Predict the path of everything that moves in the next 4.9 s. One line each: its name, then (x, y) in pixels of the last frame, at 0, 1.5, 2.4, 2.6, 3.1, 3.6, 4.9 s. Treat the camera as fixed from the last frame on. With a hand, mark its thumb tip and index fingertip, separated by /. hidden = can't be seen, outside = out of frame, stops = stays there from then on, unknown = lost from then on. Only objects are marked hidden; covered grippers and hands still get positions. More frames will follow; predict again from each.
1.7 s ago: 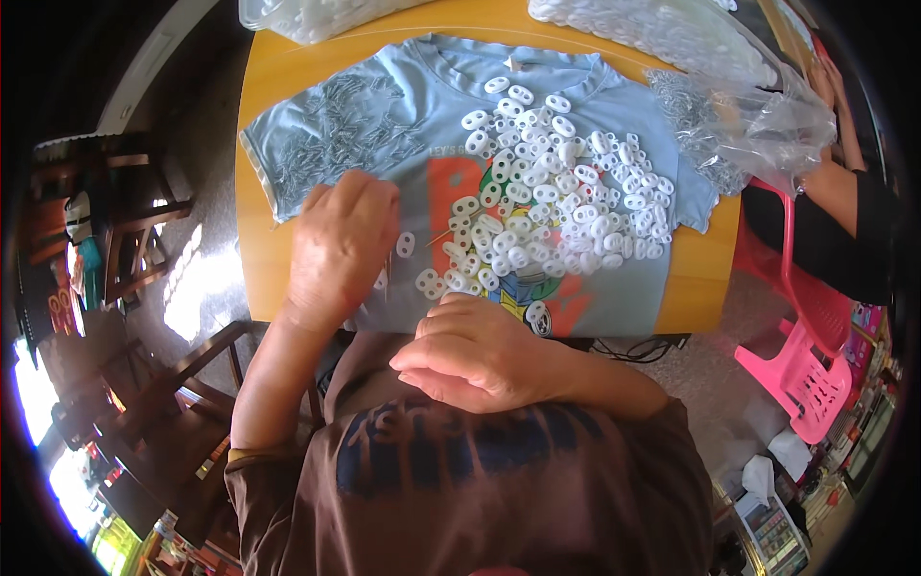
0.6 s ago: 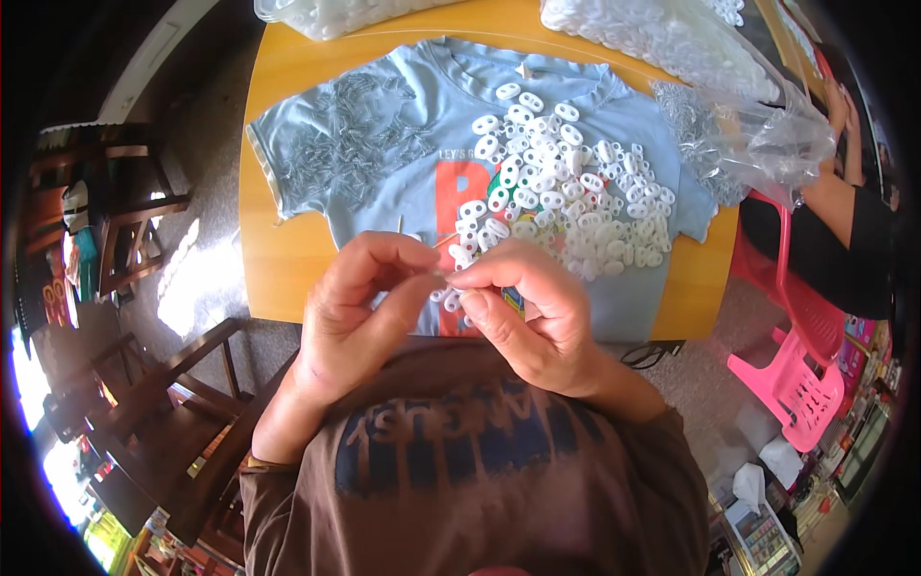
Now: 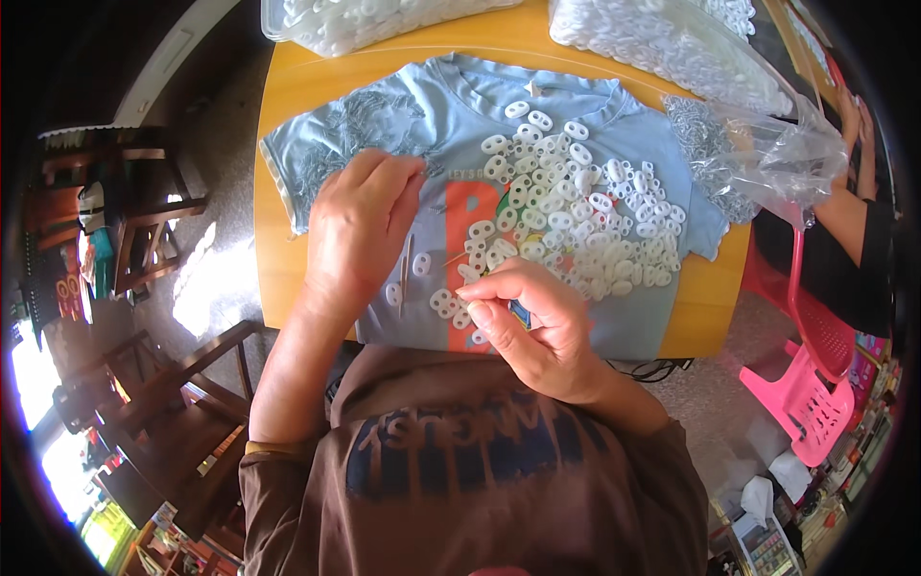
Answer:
left hand: (415, 184)/(416, 170) (467, 288)/(463, 280) (468, 305)/(463, 281) (473, 299)/(470, 280) (463, 295)/(462, 277) (450, 195)/(450, 180) (485, 215)/(475, 204)
right hand: (480, 303)/(473, 295) (499, 288)/(482, 283) (491, 292)/(475, 291) (492, 287)/(474, 288) (504, 276)/(481, 280) (524, 272)/(515, 263) (553, 254)/(541, 252)

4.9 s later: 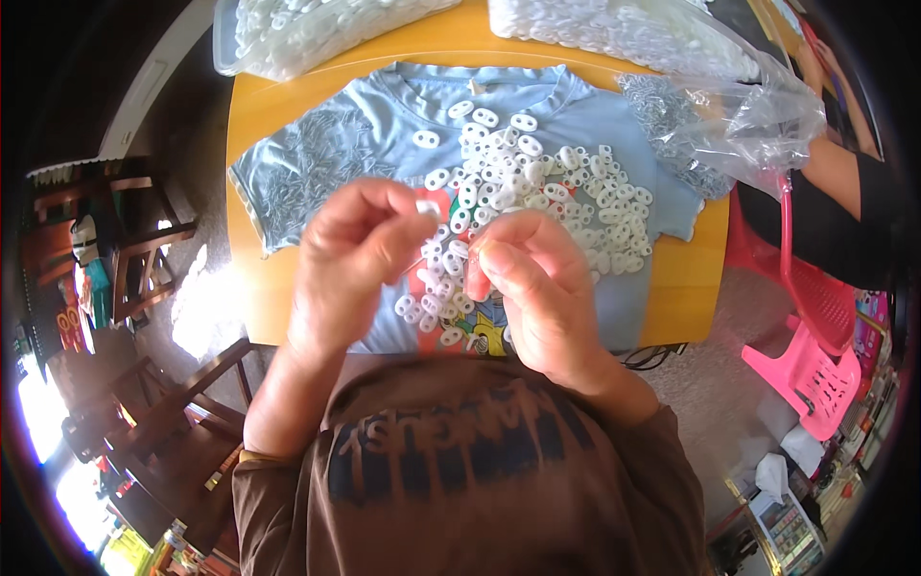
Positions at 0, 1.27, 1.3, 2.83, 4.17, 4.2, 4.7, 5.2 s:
small metal spring: hidden (416, 298) (415, 297) (338, 331) (340, 330) (342, 329) (346, 337) (356, 339)
white plastic cord-lock insert: (427, 210) (409, 301) (409, 300) (330, 334) (325, 333) (327, 332) (332, 339) (344, 340)
white oval two-hole cord-lock shell: hidden hidden hidden (374, 276) (352, 326) (353, 326) (353, 336) (360, 330)
left hand: (426, 219)/(416, 208) (408, 325)/(396, 302) (409, 324)/(396, 302) (329, 344)/(324, 330) (319, 343)/(319, 327) (322, 342)/(321, 327) (328, 348)/(326, 335) (341, 350)/(336, 335)
right hand: (492, 251)/(482, 250) (427, 301)/(429, 295) (427, 301)/(428, 295) (394, 287)/(384, 269) (362, 337)/(353, 321) (364, 337)/(354, 320) (364, 344)/(347, 323) (367, 329)/(352, 313)

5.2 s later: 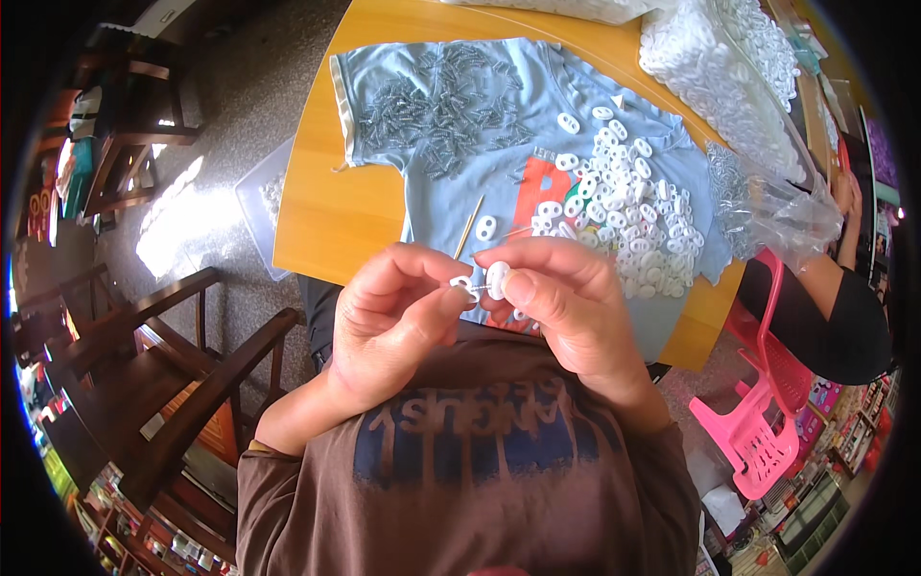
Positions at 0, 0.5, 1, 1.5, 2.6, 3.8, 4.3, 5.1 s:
white plastic cord-lock insert: (462, 287) (457, 283) (457, 280) (465, 283) (480, 285) hidden (460, 281) (479, 274)
white oval two-hole cord-lock shell: (498, 279) (496, 278) (497, 276) (499, 282) (492, 273) (511, 263) (520, 252) (504, 263)
left hand: (452, 297)/(455, 279) (448, 295)/(453, 270) (450, 289)/(450, 267) (458, 294)/(459, 277) (471, 304)/(473, 256) (461, 313)/(468, 288) (466, 297)/(458, 278) (477, 291)/(471, 260)
right hand: (514, 280)/(486, 259) (520, 273)/(490, 245) (515, 281)/(488, 261) (512, 275)/(496, 279) (503, 281)/(499, 247) (529, 271)/(515, 246) (544, 257)/(522, 227) (528, 269)/(513, 243)

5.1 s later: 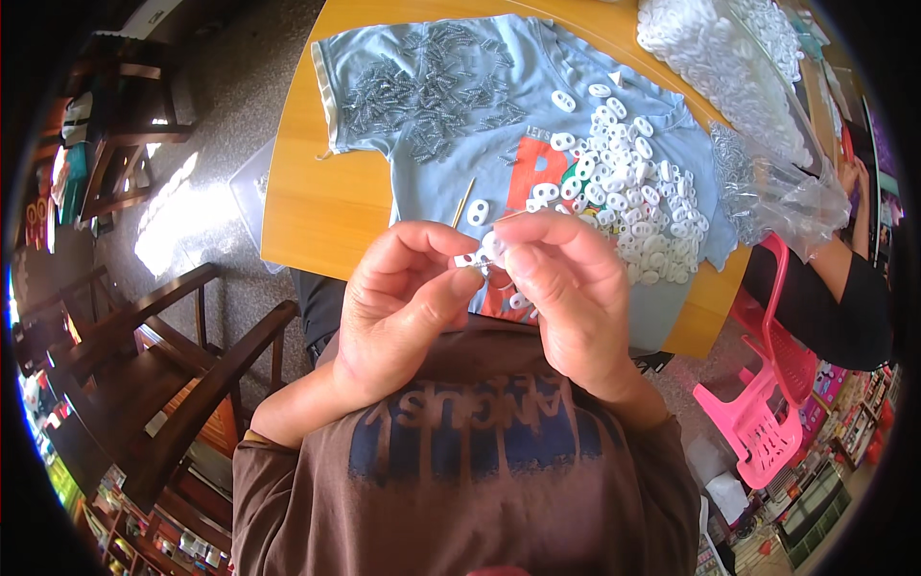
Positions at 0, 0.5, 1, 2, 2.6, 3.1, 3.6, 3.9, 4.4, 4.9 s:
white plastic cord-lock insert: (469, 261) (469, 266) (473, 268) (500, 290) (516, 310) (516, 313) (504, 308) hidden hidden hidden
white oval two-hole cord-lock shell: (495, 248) (492, 255) (490, 259) (509, 280) (522, 298) (522, 305) (508, 302) (437, 281) hidden hidden
left hand: (467, 279)/(460, 245) (470, 285)/(462, 255) (473, 292)/(465, 255) (475, 308)/(492, 249) (496, 334)/(499, 278) (498, 335)/(502, 294) (483, 326)/(486, 290) (409, 289)/(417, 264) (264, 250)/(249, 235) (275, 252)/(265, 234)
right hand: (521, 254)/(504, 226) (509, 261)/(505, 237) (505, 268)/(501, 246) (493, 307)/(505, 255) (520, 330)/(517, 269) (524, 323)/(522, 283) (507, 316)/(501, 275) (483, 300)/(477, 253) (498, 276)/(487, 263) (510, 324)/(508, 310)

